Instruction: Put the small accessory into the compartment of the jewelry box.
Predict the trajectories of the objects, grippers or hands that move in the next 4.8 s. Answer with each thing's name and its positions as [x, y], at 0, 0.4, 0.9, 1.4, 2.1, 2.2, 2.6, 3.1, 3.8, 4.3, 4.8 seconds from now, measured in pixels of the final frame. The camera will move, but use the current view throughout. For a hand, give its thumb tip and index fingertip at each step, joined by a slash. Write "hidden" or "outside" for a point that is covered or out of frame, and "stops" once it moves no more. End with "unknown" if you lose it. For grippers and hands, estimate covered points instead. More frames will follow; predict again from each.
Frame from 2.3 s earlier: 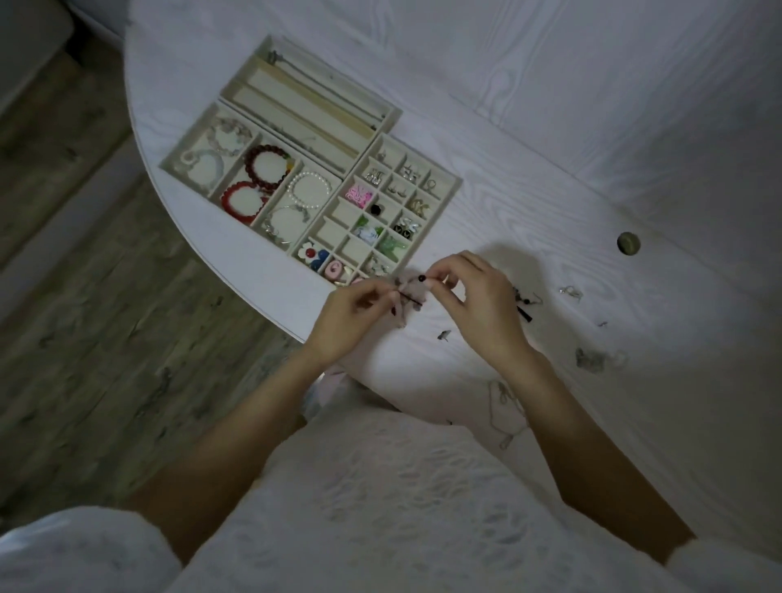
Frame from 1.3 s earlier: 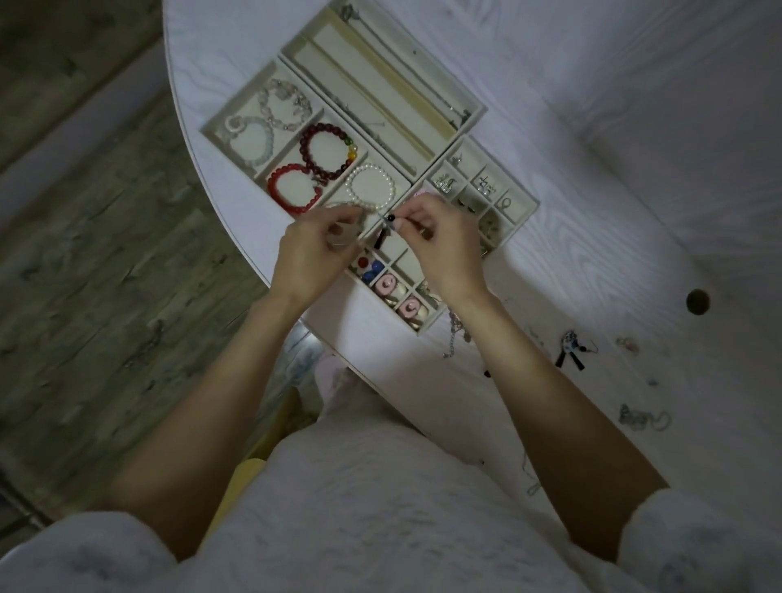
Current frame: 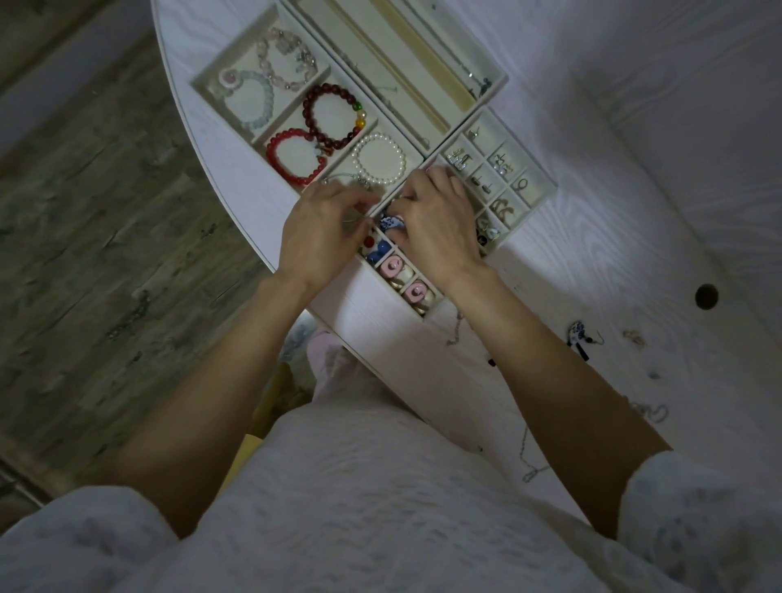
left hand: [368, 222]/[371, 200] [368, 221]/[371, 199] [365, 222]/[370, 200] [366, 221]/[371, 201] [366, 220]/[371, 198] [367, 221]/[371, 199] [367, 220]/[371, 198] [368, 217]/[371, 196] [372, 231]/[385, 211] [373, 234]/[378, 208] [526, 325]/[536, 317]
right hand: [391, 225]/[401, 205] [397, 222]/[397, 215] [394, 215]/[387, 203] [396, 221]/[399, 206] [402, 219]/[398, 216] [400, 214]/[392, 219] [416, 220]/[408, 224] [402, 207]/[400, 205] [420, 229]/[401, 222] [421, 228]/[401, 227] [591, 365]/[571, 353]

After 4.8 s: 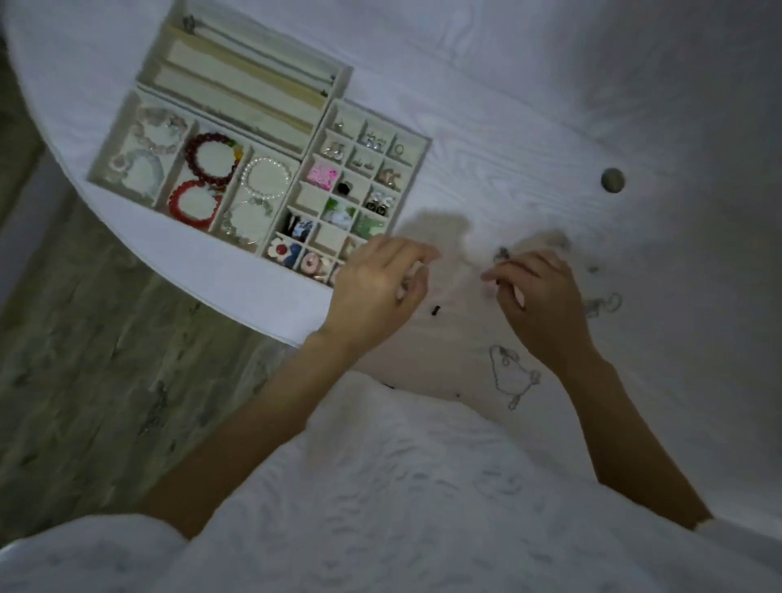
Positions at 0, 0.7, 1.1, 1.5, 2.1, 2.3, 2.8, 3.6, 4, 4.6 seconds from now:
blue-and-white earring with black tassels: [502, 256] [502, 259] [507, 259] [456, 238] [299, 221] [292, 225] [292, 224] [294, 224] [298, 220] [300, 218]
left hand: [420, 263]/[429, 254] [506, 270]/[499, 250] [509, 250]/[503, 248] [465, 257]/[470, 241] [281, 226]/[283, 205] [260, 242]/[264, 212] [295, 234]/[278, 232] [285, 224]/[273, 223] [284, 226]/[274, 220] [280, 225]/[291, 225]
right hand: [507, 279]/[490, 276] [572, 308]/[565, 292] [519, 262]/[515, 247] [473, 236]/[468, 229] [307, 206]/[304, 210] [324, 202]/[317, 204] [305, 225]/[308, 219] [307, 219]/[306, 216] [318, 208]/[309, 208] [307, 205]/[311, 204]

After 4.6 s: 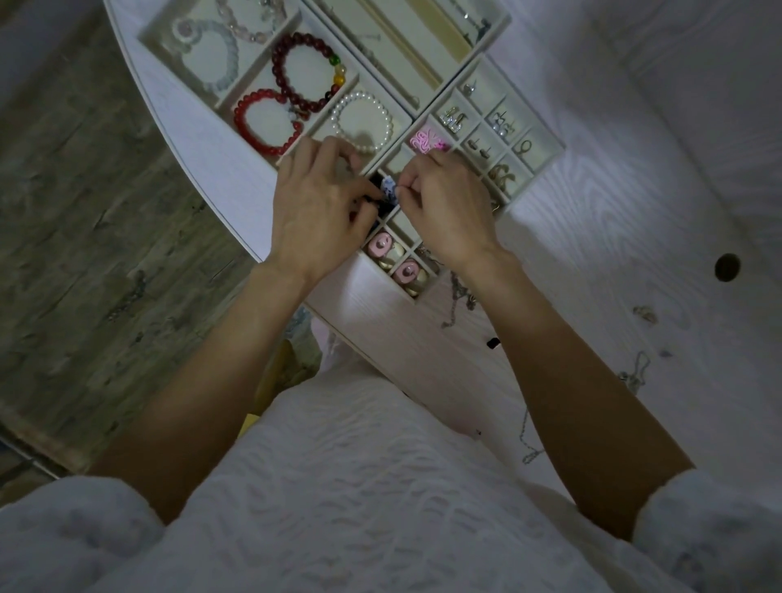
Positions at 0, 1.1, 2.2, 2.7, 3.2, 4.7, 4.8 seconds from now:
left hand: [364, 192]/[372, 192] [344, 180]/[351, 167] stops
right hand: [401, 176]/[403, 174] [389, 167]/[397, 161] [416, 202]/[397, 183] [383, 192]/[393, 191] [379, 187]/[386, 184] [383, 191]/[395, 190] [383, 191]/[395, 192]

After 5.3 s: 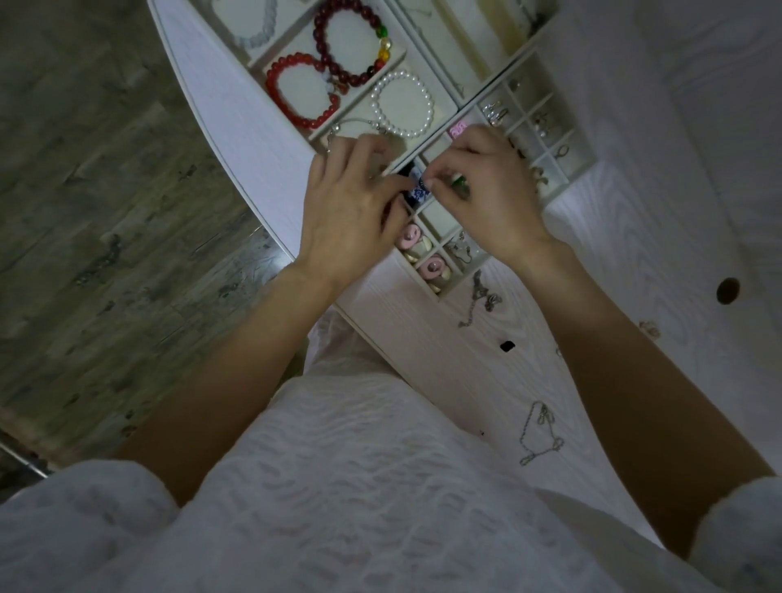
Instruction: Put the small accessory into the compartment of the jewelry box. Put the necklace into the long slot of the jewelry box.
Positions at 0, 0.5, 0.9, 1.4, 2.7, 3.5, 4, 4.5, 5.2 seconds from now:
small black earring: [507, 346] [507, 346] [507, 346] [507, 346] [507, 346] [532, 329] [565, 241] [500, 177] [494, 175]
left hand: [397, 191]/[405, 178] [390, 188]/[419, 173] [386, 192]/[414, 172] [390, 189]/[418, 169] [398, 190]/[406, 154] [455, 278]/[470, 265] [428, 212]/[435, 195] [388, 175]/[402, 147] [391, 173]/[398, 152]
right hand: [428, 178]/[429, 177] [416, 187]/[414, 184] [425, 182]/[426, 183] [439, 177]/[437, 177] [457, 194]/[458, 190] [525, 329]/[527, 325] [563, 244]/[550, 232] [502, 169]/[506, 162] [497, 171]/[497, 163]

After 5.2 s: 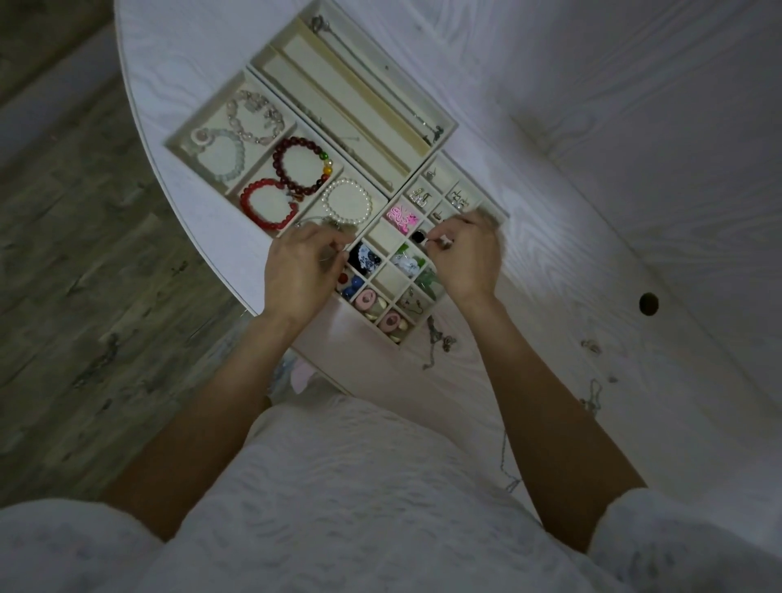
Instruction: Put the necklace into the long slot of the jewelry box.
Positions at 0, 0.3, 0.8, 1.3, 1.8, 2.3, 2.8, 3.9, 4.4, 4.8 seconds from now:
silver chain necklace: [437, 341] [437, 341] [437, 341] [437, 341] [449, 341] [466, 346] [508, 352] [349, 115] [364, 83] [353, 83]
left hand: [344, 253]/[348, 237] [344, 252]/[349, 236] [344, 253]/[349, 237] [340, 251]/[346, 236] [340, 249]/[345, 235] [401, 263]/[406, 240] [497, 294]/[494, 308] [272, 45]/[275, 47] [299, 23]/[291, 21] [285, 31]/[286, 23]
right hand: [428, 239]/[428, 233] [433, 235]/[438, 236] [438, 235]/[435, 231] [455, 338]/[456, 333] [482, 341]/[485, 341] [502, 327]/[510, 331] [510, 345]/[518, 339] [433, 176]/[421, 159] [422, 142]/[420, 142] [413, 133]/[408, 128]

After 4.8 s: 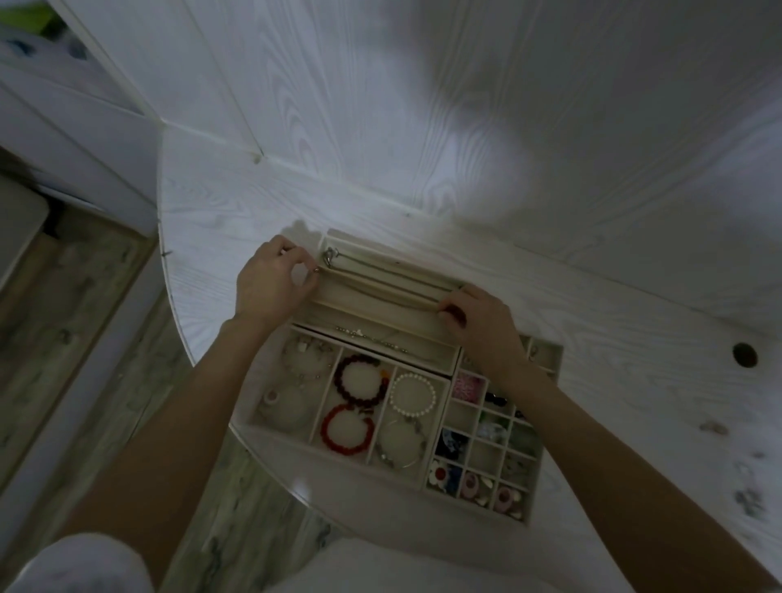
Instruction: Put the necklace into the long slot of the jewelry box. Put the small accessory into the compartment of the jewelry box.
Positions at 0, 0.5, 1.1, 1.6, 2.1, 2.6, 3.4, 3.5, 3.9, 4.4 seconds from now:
tiny thin silver earring: [588, 439] [588, 439] [588, 439] [588, 439] [588, 439] [588, 439] [588, 439] [606, 456] [606, 451] [497, 442]
left hand: [309, 278]/[308, 273] [309, 274]/[306, 271] [309, 279]/[310, 275] [307, 279]/[304, 274] [315, 272]/[312, 272] [436, 354]/[442, 341] [627, 473]/[631, 463] [627, 472]/[630, 464] [641, 479]/[637, 467] [509, 463]/[517, 459]
right hand: [446, 313]/[440, 310] [453, 305]/[448, 304] [452, 332]/[453, 330] [458, 334]/[454, 333] [466, 338]/[459, 333] [580, 415]/[573, 407] [708, 541]/[712, 519] [710, 519]/[709, 497] [656, 481]/[649, 472] [529, 479]/[531, 472]

